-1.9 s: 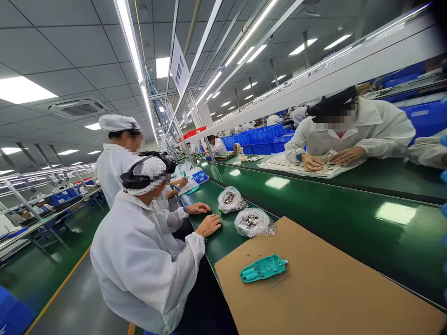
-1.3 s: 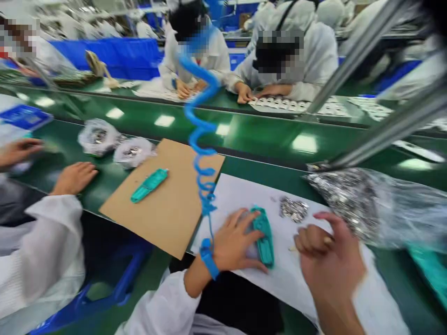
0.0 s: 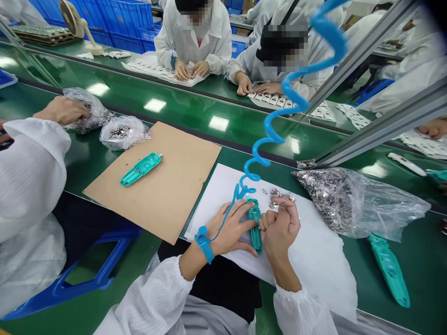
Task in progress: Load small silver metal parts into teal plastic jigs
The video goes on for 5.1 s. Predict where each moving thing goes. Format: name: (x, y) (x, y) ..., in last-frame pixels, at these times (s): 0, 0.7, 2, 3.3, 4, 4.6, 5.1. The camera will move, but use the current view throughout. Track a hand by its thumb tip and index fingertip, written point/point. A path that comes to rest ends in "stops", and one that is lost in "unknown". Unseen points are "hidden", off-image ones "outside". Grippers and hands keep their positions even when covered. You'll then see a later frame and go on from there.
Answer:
teal plastic jig: (255, 225) (255, 234) (249, 229) (254, 224) (253, 226) (247, 223) (288, 235)
small wooden stick tool: (261, 227) (275, 232) hidden (272, 248) (267, 252) hidden hidden
left hand: (260, 258)/(257, 223) (255, 250)/(254, 233) (254, 242)/(250, 236) (256, 236)/(256, 227) (256, 241)/(255, 227) (252, 239)/(253, 223) (246, 234)/(258, 210)
right hand: (278, 204)/(275, 205) (298, 206)/(294, 207) (268, 215)/(263, 219) (290, 227)/(284, 227) (288, 233)/(284, 233) (258, 230)/(259, 223) (289, 244)/(293, 246)

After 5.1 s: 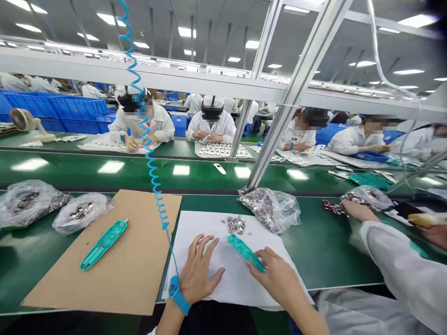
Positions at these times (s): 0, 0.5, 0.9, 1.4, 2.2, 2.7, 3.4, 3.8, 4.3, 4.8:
teal plastic jig: (246, 252) (309, 240) (312, 246) stops
teal plastic jig: (105, 244) (105, 244) (109, 236) (111, 242) (217, 249) (227, 260) (230, 256) stops
left hand: (219, 266)/(219, 239) (198, 247)/(205, 244) (130, 239)/(118, 231) (112, 253)/(105, 240) (223, 260)/(220, 251) (232, 297)/(228, 260) (239, 293)/(232, 259) stops
right hand: (252, 261)/(257, 262) (312, 247)/(320, 254) (256, 235)/(250, 232) (259, 236)/(255, 240) (265, 255)/(261, 258) (249, 275)/(244, 279) (239, 281)/(237, 288) (237, 276)/(239, 278) (244, 224)/(250, 244) (239, 228)/(247, 248)

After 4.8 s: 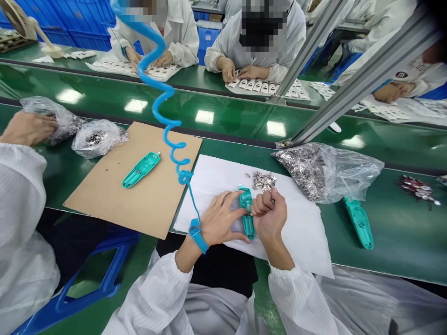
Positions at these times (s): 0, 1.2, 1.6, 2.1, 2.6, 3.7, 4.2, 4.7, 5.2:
teal plastic jig: (247, 212) (246, 218) (245, 218) (244, 217) (241, 214) (246, 220) (245, 220) (244, 221) (241, 219)
small wooden stick tool: (253, 213) (256, 223) (251, 221) (248, 222) hidden (263, 241) (262, 242) (261, 244) (254, 238)
left hand: (251, 246)/(249, 213) (249, 231)/(247, 219) (249, 231)/(247, 220) (249, 231)/(246, 220) (247, 228)/(243, 218) (253, 241)/(245, 221) (254, 241)/(244, 220) (253, 240)/(246, 221) (249, 237)/(244, 221)
right hand: (270, 187)/(272, 210) (287, 194)/(271, 196) (277, 193)/(263, 197) (270, 191)/(259, 196) (253, 193)/(245, 195) (287, 218)/(280, 212) (281, 217)/(276, 218) (284, 224)/(279, 223) (265, 227)/(263, 229)

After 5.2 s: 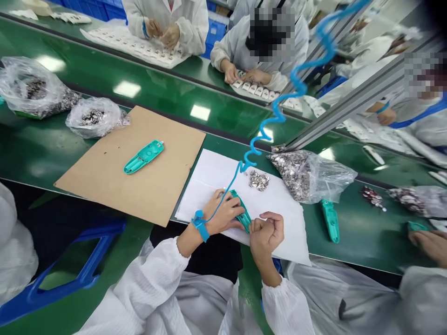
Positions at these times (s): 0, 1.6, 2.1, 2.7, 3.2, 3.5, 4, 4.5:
teal plastic jig: (241, 211) (332, 215) (333, 221) stops
teal plastic jig: (144, 156) (144, 156) (142, 154) (190, 170) (233, 197) stops
left hand: (245, 228)/(241, 214) (154, 168)/(141, 154) (140, 164)/(128, 149) (190, 185)/(178, 169) (235, 212)/(239, 193) (230, 223)/(241, 192) (234, 225)/(242, 196) (237, 225)/(242, 196)
right hand: (262, 220)/(260, 221) (315, 215)/(314, 219) (262, 189)/(259, 188) (261, 186)/(258, 186) (276, 192)/(267, 191) (272, 198)/(268, 198) (274, 202)/(269, 204) (273, 203)/(269, 202)

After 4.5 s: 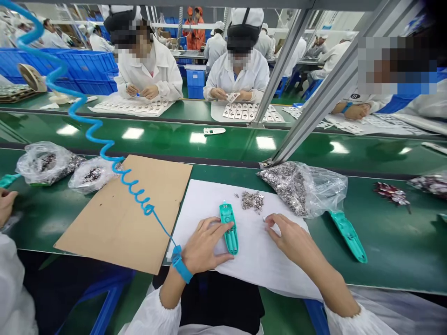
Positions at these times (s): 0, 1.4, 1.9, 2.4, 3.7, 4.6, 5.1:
teal plastic jig: (228, 228) (229, 228) (229, 227) (228, 228) (231, 237) stops
small wooden stick tool: hidden hidden hidden hidden (241, 231) (241, 235) (231, 241)
left hand: (234, 260)/(233, 225) (237, 259)/(231, 227) (236, 259)/(231, 229) (237, 260)/(231, 230) (232, 246)/(235, 239) stops
right hand: (270, 226)/(268, 224) (251, 242)/(250, 243) (245, 251)/(241, 255) (241, 253)/(238, 253) (246, 207)/(240, 219) (249, 211)/(244, 224) (239, 214)/(237, 229)

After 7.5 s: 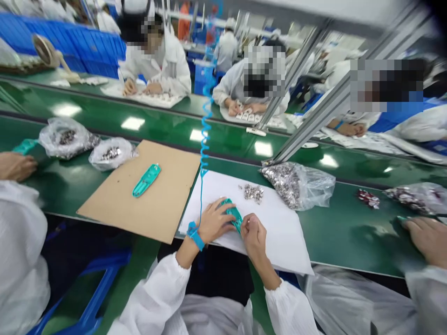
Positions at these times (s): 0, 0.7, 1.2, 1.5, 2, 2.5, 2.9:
teal plastic jig: (233, 215) (254, 218) (304, 227) (333, 233) stops
teal plastic jig: (147, 180) (147, 180) (146, 176) (144, 175) (200, 200) (231, 214) (234, 218)
left hand: (235, 228)/(235, 221) (200, 198)/(202, 187) (149, 182)/(137, 172) (148, 183)/(139, 180) (209, 207)/(199, 192) (242, 229)/(236, 211) (233, 241)/(237, 211)

